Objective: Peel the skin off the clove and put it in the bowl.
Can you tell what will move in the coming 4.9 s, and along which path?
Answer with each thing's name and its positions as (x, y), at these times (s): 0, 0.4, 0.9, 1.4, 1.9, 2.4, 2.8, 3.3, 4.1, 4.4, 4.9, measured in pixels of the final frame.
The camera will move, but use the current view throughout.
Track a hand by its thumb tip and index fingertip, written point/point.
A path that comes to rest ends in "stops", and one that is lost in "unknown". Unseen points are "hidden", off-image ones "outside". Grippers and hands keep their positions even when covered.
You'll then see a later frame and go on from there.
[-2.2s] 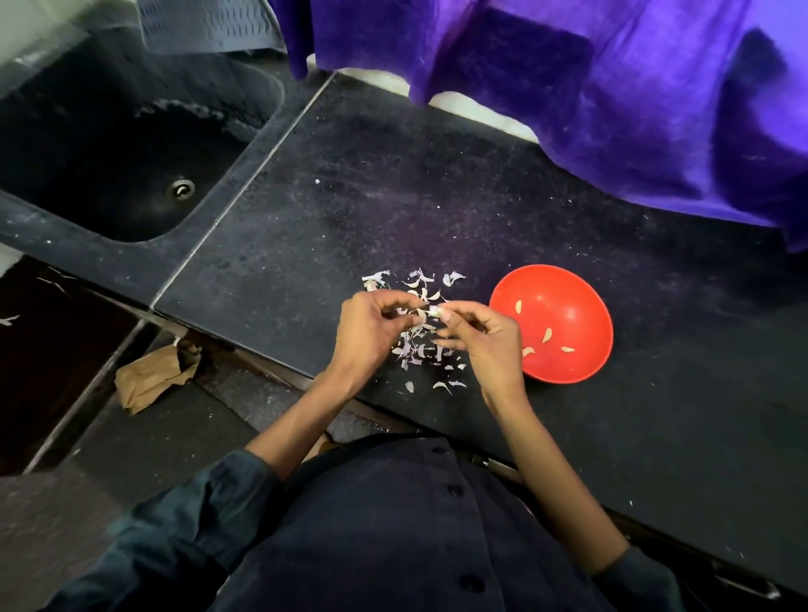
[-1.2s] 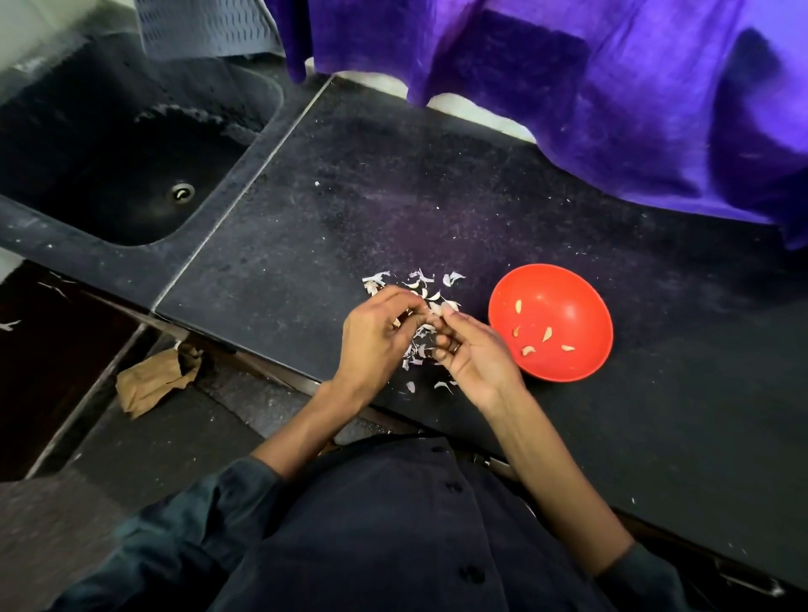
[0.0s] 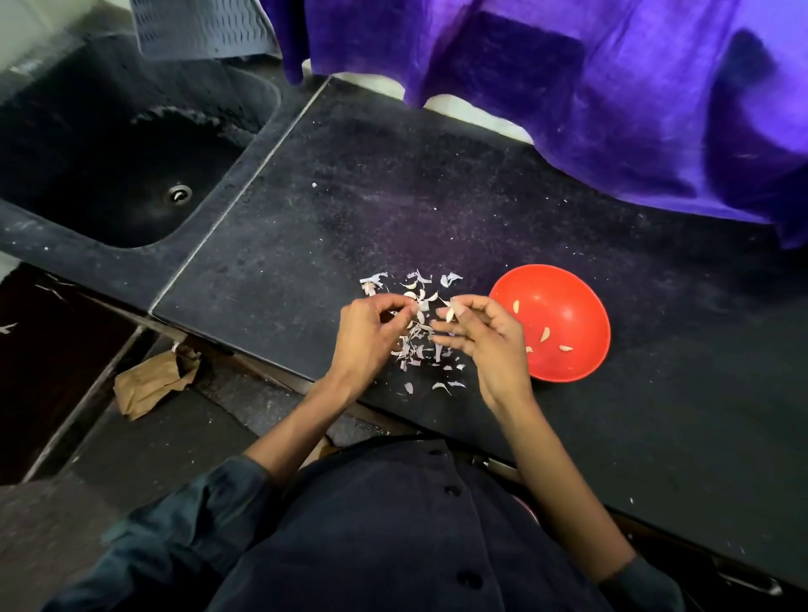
large garlic clove: (449, 314) (449, 314) (440, 314) (429, 316) (433, 315) (438, 311) (435, 315) (438, 315) (429, 323) (428, 318) (451, 310)
left hand: (414, 304)/(415, 308) (413, 303)/(418, 295) (435, 309)/(433, 306) (426, 306)/(426, 309) (408, 316)/(423, 311) (425, 307)/(432, 299) (428, 307)/(429, 310) (430, 308)/(433, 305) (422, 308)/(419, 310) (422, 307)/(421, 312) (417, 304)/(416, 306)
right hand: (459, 307)/(451, 302) (450, 324)/(449, 304) (441, 324)/(438, 307) (433, 325)/(428, 318) (436, 324)/(432, 317) (441, 325)/(438, 312) (435, 324)/(434, 312) (436, 325)/(438, 311) (432, 326)/(427, 315) (430, 326)/(427, 315) (453, 318)/(443, 309)

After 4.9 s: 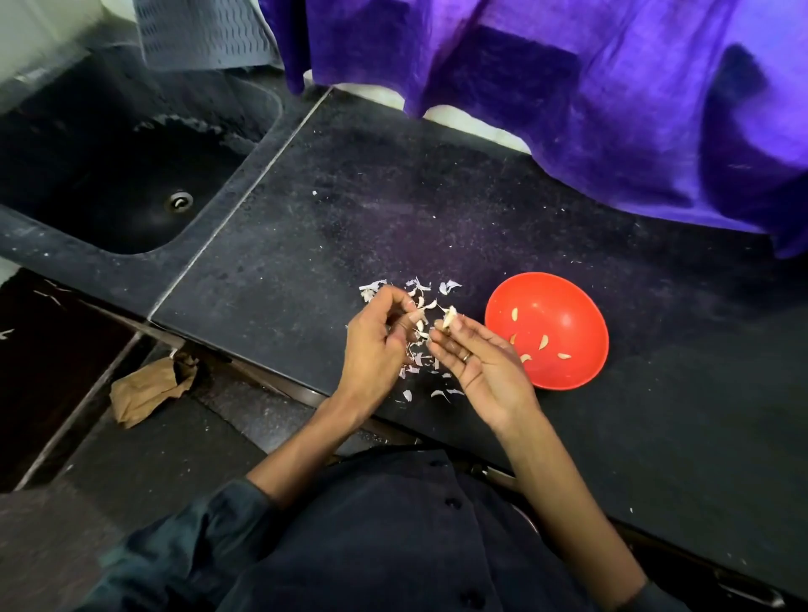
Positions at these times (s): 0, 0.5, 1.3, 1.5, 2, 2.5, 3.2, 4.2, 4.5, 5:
large garlic clove: (449, 317) (439, 317) (442, 323) (445, 324) (434, 327) (451, 312) (441, 318) (438, 322) (441, 322) (446, 318)
left hand: (416, 311)/(415, 313) (431, 313)/(440, 305) (435, 320)/(434, 320) (438, 319)/(435, 323) (432, 307)/(424, 315) (433, 313)/(427, 319) (435, 315)/(438, 309) (415, 313)/(424, 317) (414, 306)/(423, 313) (418, 310)/(431, 293)
right hand: (452, 325)/(442, 316) (446, 328)/(442, 315) (437, 336)/(430, 324) (451, 349)/(429, 326) (434, 336)/(429, 321) (449, 321)/(437, 314) (448, 326)/(444, 312) (436, 325)/(432, 314) (443, 324)/(438, 315) (450, 325)/(446, 305)

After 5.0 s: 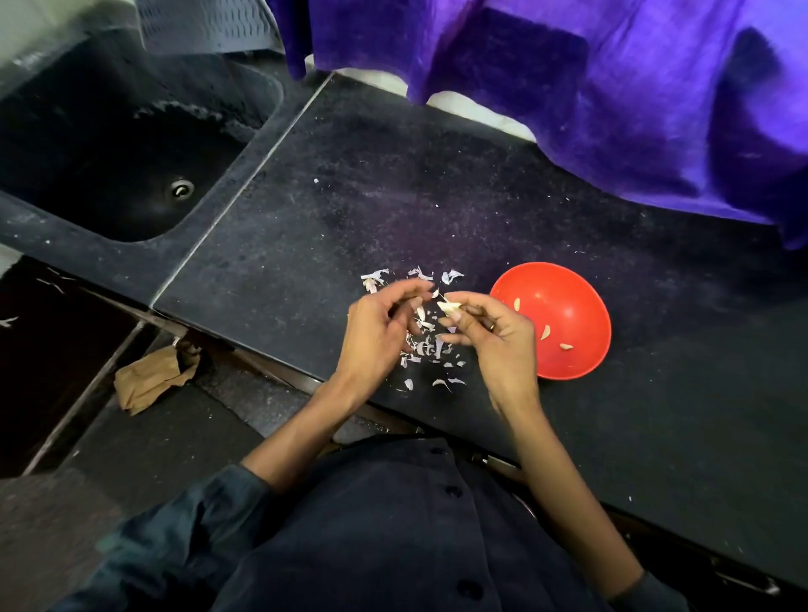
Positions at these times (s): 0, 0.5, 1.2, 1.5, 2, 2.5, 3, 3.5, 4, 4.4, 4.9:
large garlic clove: (448, 307) (448, 305) (438, 313) (441, 306) (435, 312) (435, 310) (435, 306) (433, 307) (437, 309) (429, 297) (442, 304)
left hand: (420, 299)/(433, 282) (437, 303)/(442, 301) (430, 306)/(439, 326) (424, 301)/(437, 318) (407, 321)/(422, 318) (421, 309)/(432, 326) (424, 305)/(432, 328) (423, 298)/(434, 326) (429, 305)/(436, 312) (419, 292)/(425, 303) (432, 302)/(441, 301)
right hand: (452, 314)/(448, 294) (451, 308)/(449, 301) (443, 315)/(440, 309) (447, 309)/(438, 301) (442, 314)/(431, 310) (444, 313)/(437, 307) (451, 309)/(453, 305) (438, 315)/(434, 303) (444, 312)/(449, 306) (447, 309)/(459, 314) (447, 306)/(443, 294)

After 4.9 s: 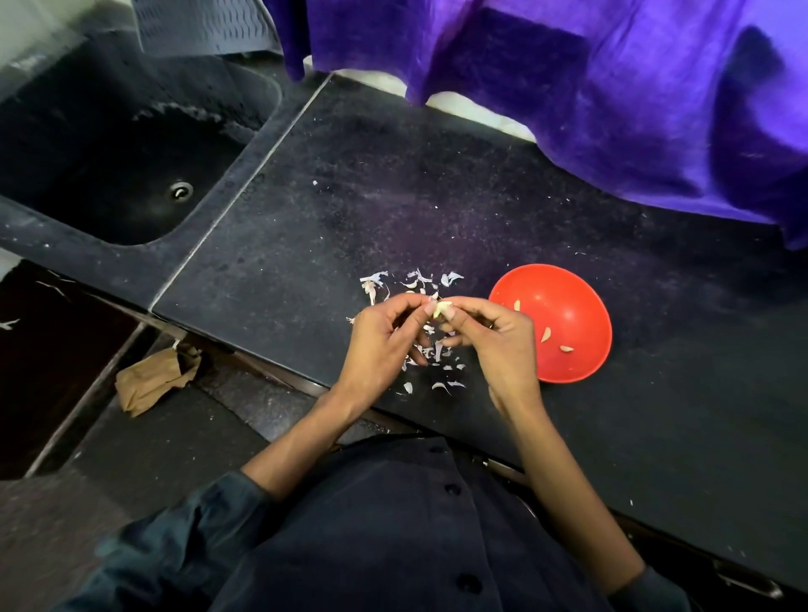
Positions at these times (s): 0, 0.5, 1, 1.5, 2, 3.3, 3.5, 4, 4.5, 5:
left hand: (430, 306)/(440, 305) (431, 312)/(439, 315) (424, 306)/(431, 310) (430, 305)/(439, 309) (419, 302)/(425, 300) (424, 305)/(390, 297) (422, 307)/(390, 302) (427, 305)/(395, 300) (433, 294)/(409, 278) (437, 296)/(403, 277)
right hand: (446, 310)/(442, 298) (442, 316)/(439, 304) (446, 317)/(431, 306) (446, 316)/(436, 305) (452, 314)/(442, 292) (440, 328)/(435, 313) (438, 331)/(445, 315) (444, 323)/(468, 311) (446, 318)/(460, 298) (441, 318)/(461, 297)

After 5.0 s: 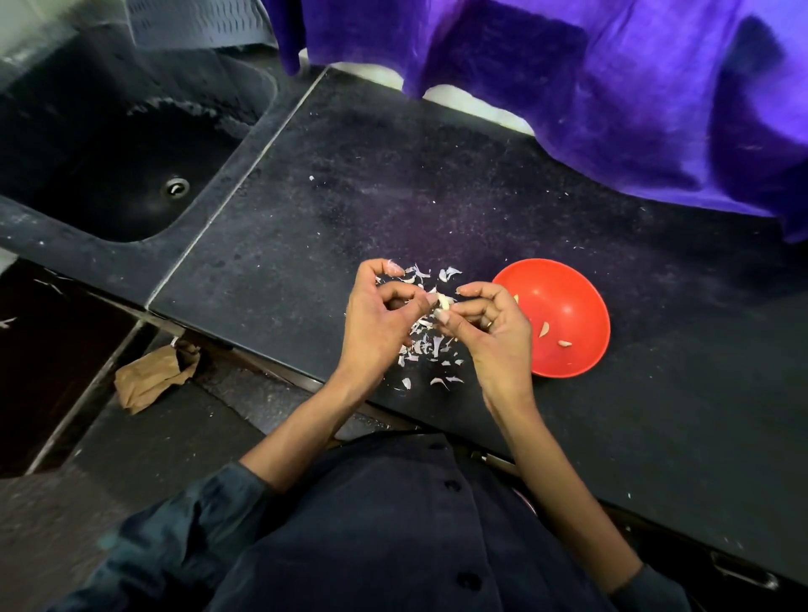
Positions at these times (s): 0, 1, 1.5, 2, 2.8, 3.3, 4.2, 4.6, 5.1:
large garlic clove: (443, 302) (442, 306) (450, 300) (447, 302) (444, 304) (489, 315) (501, 319) stops
left hand: (434, 291)/(400, 272) (434, 295)/(395, 285) (425, 290)/(414, 278) (440, 298)/(413, 274) (437, 293)/(407, 274) (459, 314)/(458, 308) (417, 321)/(413, 317) (395, 318)/(401, 311) (395, 315)/(401, 311)
right hand: (438, 314)/(459, 292) (432, 319)/(440, 288) (447, 317)/(448, 292) (439, 316)/(443, 288) (436, 316)/(450, 281) (483, 327)/(485, 304) (465, 338)/(456, 315) (451, 293)/(439, 281) (450, 298)/(441, 280)

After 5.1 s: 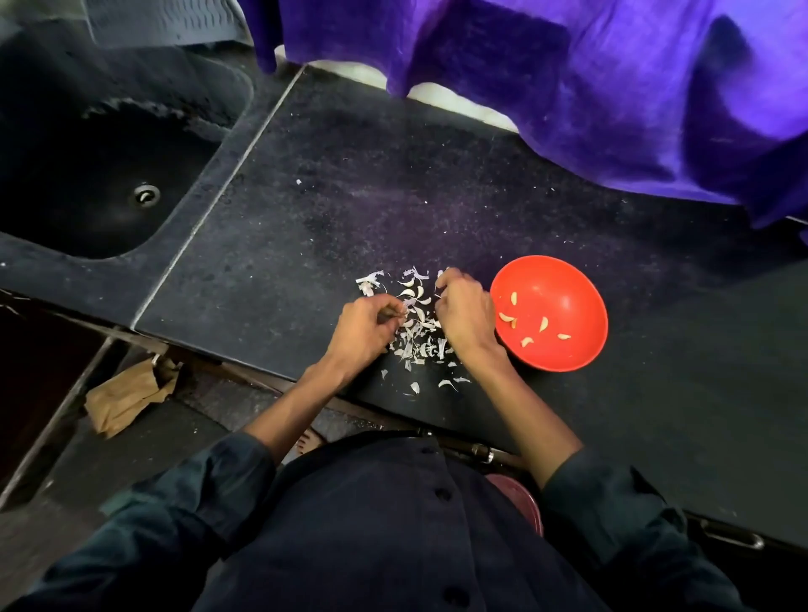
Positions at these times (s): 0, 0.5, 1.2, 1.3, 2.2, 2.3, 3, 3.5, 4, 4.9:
small garlic clove: (443, 307) (435, 308) (454, 327) (459, 321) (449, 313) (448, 312) (433, 315) (435, 311) (448, 308) (436, 317)
left hand: (400, 320)/(406, 315) (436, 325)/(430, 311) (456, 332)/(450, 333) (453, 323)/(442, 333) (422, 314)/(416, 319) (419, 307)/(427, 302) (420, 311)/(419, 330) (421, 313)/(432, 325) (438, 308)/(441, 298) (420, 304)/(427, 314)
right hand: (453, 299)/(442, 282) (437, 312)/(445, 286) (463, 324)/(460, 324) (467, 320)/(466, 321) (452, 315)/(449, 307) (450, 313)/(447, 308) (438, 321)/(433, 312) (441, 314)/(438, 303) (453, 306)/(451, 311) (443, 318)/(438, 317)

